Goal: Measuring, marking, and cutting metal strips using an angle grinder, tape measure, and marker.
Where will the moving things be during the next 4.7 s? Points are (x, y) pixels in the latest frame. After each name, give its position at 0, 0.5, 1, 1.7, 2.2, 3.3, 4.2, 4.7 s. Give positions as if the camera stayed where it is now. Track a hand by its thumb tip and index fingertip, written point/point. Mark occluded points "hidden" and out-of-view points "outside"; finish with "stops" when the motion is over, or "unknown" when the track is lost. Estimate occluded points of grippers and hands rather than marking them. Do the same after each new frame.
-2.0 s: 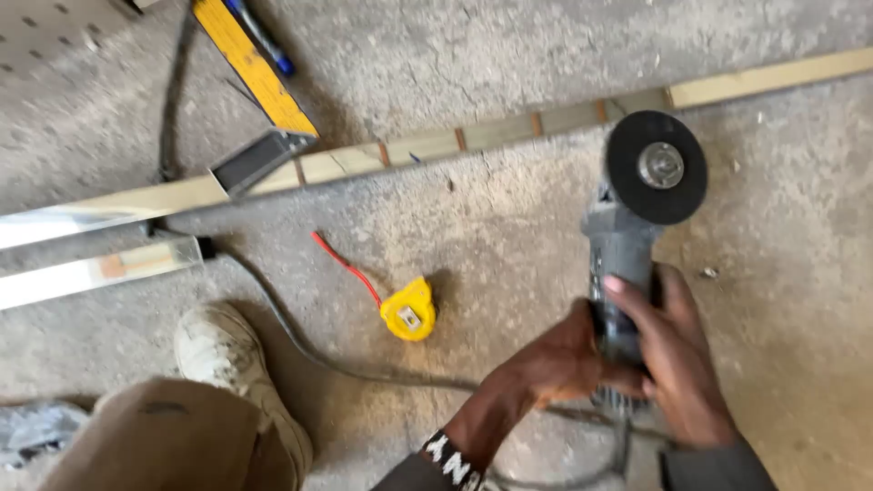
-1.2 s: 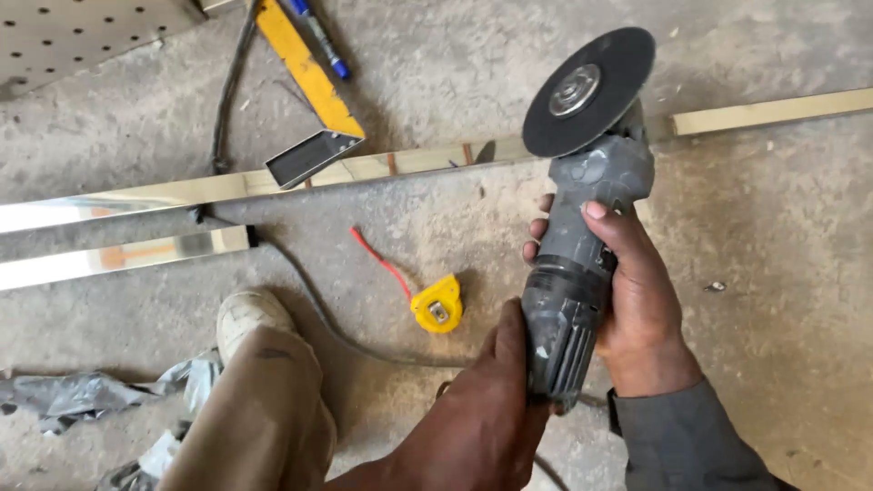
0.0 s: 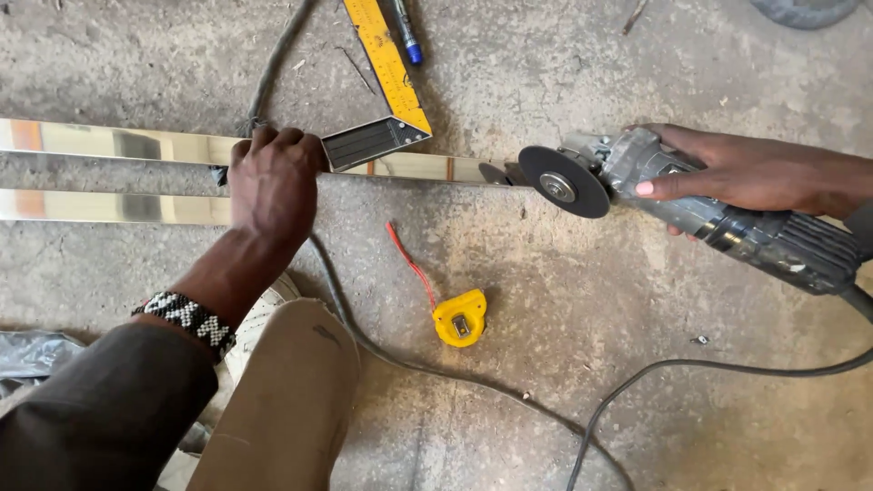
grey angle grinder: (689, 207) (670, 208) (664, 204) (652, 208) (648, 201) (633, 189) (665, 214) (648, 210)
right hand: (637, 186)/(658, 124) (619, 190)/(636, 130) (610, 182)/(633, 128) (602, 183)/(632, 126) (594, 176)/(627, 119) (578, 167)/(613, 104) (612, 193)/(637, 130) (595, 187)/(623, 125)

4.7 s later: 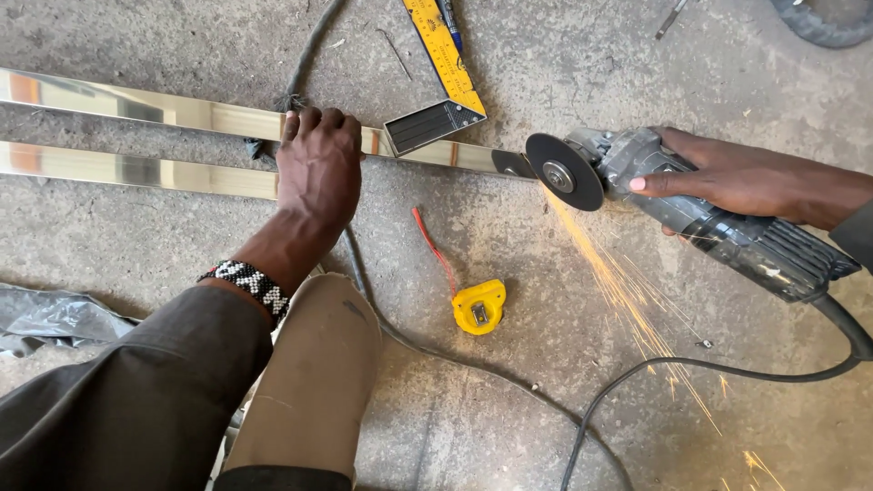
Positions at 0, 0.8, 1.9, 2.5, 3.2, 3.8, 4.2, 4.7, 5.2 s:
grey angle grinder: (682, 207) (673, 197) (709, 257) (704, 265) (690, 270) (674, 272) (663, 283) (667, 293) (659, 283)
long shiny metal strip: (436, 153) (433, 153) (459, 150) (480, 123) (483, 133) (472, 157) (457, 176) (457, 160) (462, 156)
left hand: (342, 155)/(351, 140) (336, 156)/(351, 133) (344, 135)/(351, 144) (361, 104)/(346, 112) (346, 109)/(350, 116) (355, 151)/(355, 132) (354, 172)/(353, 156) (356, 152)/(362, 138) (357, 146)/(365, 131)
right hand: (634, 182)/(660, 124) (620, 175)/(650, 116) (693, 212)/(663, 183) (691, 220)/(659, 191) (677, 226)/(637, 211) (660, 228)/(632, 206) (647, 246)/(626, 225) (647, 258)/(628, 235) (643, 245)/(622, 222)

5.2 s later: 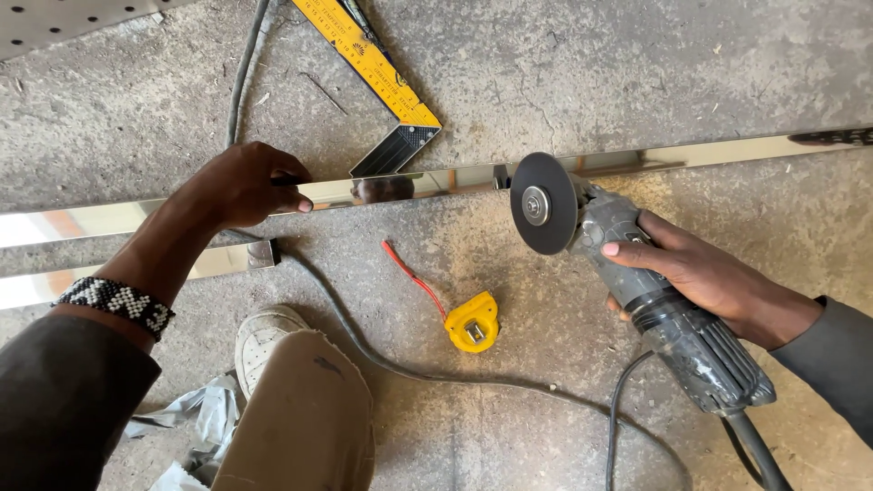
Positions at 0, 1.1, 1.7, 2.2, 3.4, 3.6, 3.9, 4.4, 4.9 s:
grey angle grinder: (638, 284) (638, 278) (639, 266) (634, 281) (627, 268) (627, 264) (626, 257) (625, 272) (620, 282)
long shiny metal strip: (416, 184) (415, 185) (407, 186) (408, 187) (397, 192) stops
right hand: (610, 249)/(590, 221) (606, 244)/(591, 223) (614, 230)/(595, 203) (607, 243)/(594, 201) (598, 228)/(635, 195) (598, 225)/(622, 186) (597, 211)/(593, 178) (600, 227)/(619, 188) (594, 239)/(631, 204)

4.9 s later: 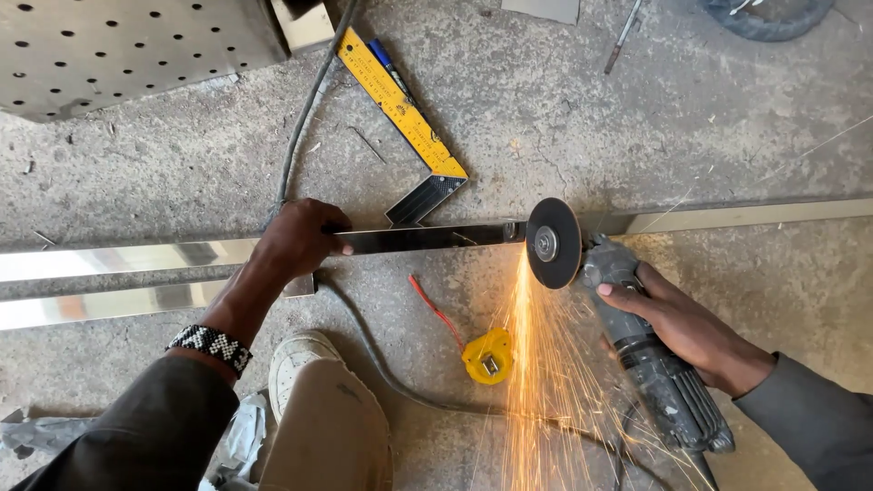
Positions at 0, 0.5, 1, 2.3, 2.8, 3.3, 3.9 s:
grey angle grinder: (628, 327) (635, 347) (656, 362) (664, 400) (662, 399) (663, 399) (679, 385)
long shiny metal strip: (426, 239) (433, 238) (447, 239) (521, 257) stops
left hand: (344, 249)/(352, 232) (348, 248)/(352, 234) (353, 262)/(356, 246) (458, 275)/(447, 265) stops
right hand: (606, 290)/(637, 258) (625, 313)/(619, 273) (651, 324)/(624, 299) (666, 363)/(635, 349) (665, 365)/(633, 340) (667, 361)/(638, 338) (683, 348)/(652, 338)

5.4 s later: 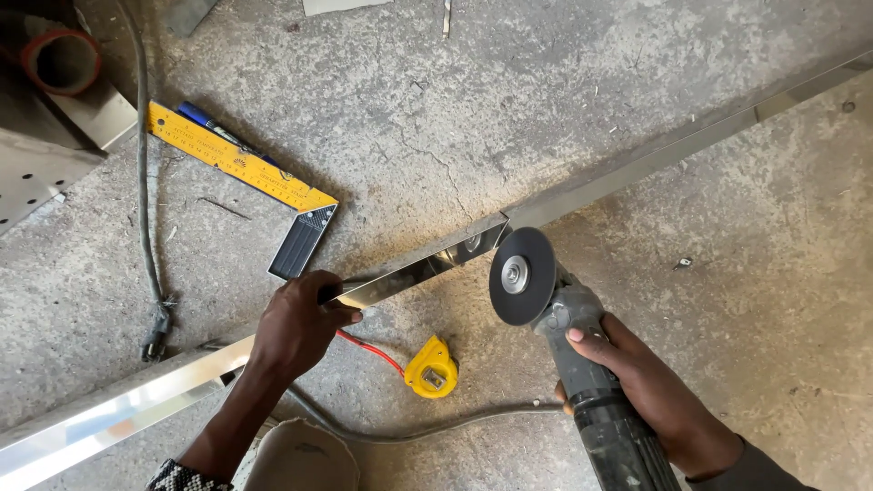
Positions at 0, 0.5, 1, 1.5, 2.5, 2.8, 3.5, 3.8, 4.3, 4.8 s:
grey angle grinder: (584, 366) (582, 356) (570, 358) (591, 352) (592, 342) (573, 350) (590, 335) (589, 338) (620, 328) (618, 346)
right hand: (570, 332)/(554, 306) (573, 321)/(563, 287) (558, 333)/(542, 312) (582, 321)/(562, 297) (585, 307)/(569, 289) (565, 318)/(558, 298) (584, 297)/(568, 288) (582, 302)/(568, 298) (622, 288)/(606, 260) (611, 308)/(585, 296)

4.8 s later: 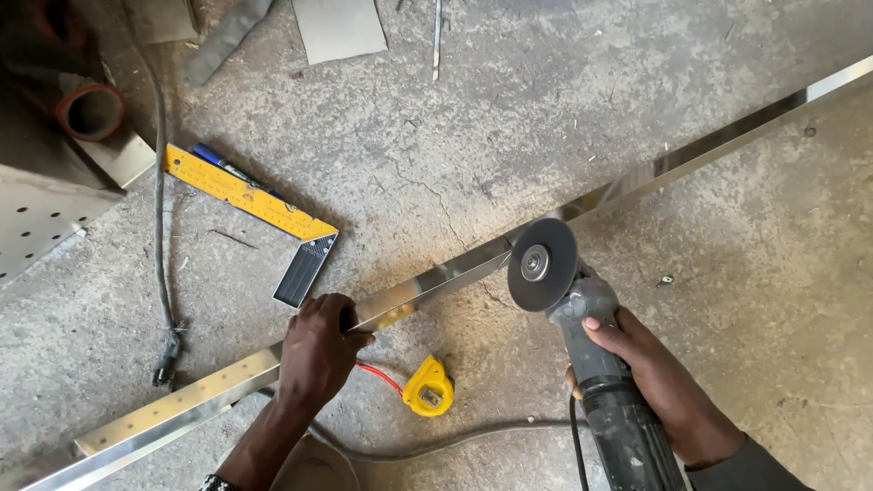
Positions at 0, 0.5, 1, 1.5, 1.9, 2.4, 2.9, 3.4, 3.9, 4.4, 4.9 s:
grey angle grinder: (596, 357) (597, 369) (593, 369) (612, 364) (598, 355) (518, 329) (506, 327) (487, 292) (476, 290) (621, 319) (638, 326)
long shiny metal strip: (423, 286) (417, 292) (379, 311) (272, 341) (263, 343) (268, 344) (268, 344) (268, 344) (268, 344) (268, 344) (303, 324)
left hand: (369, 338)/(350, 324) (366, 341)/(352, 325) (367, 340)/(351, 324) (356, 306)/(346, 291) (338, 279)/(342, 274) (468, 387)/(464, 394) (557, 481)/(481, 341) (478, 406)/(495, 338) (491, 404)/(504, 350) (412, 374)/(402, 333) (312, 356)/(306, 311)
right hand: (587, 323)/(566, 312) (586, 332)/(573, 309) (583, 330)/(586, 287) (603, 326)/(608, 286) (592, 322)/(584, 278) (510, 317)/(502, 276) (502, 322)/(499, 276) (482, 288)/(484, 249) (470, 279)/(465, 260) (642, 311)/(578, 292) (666, 322)/(609, 312)

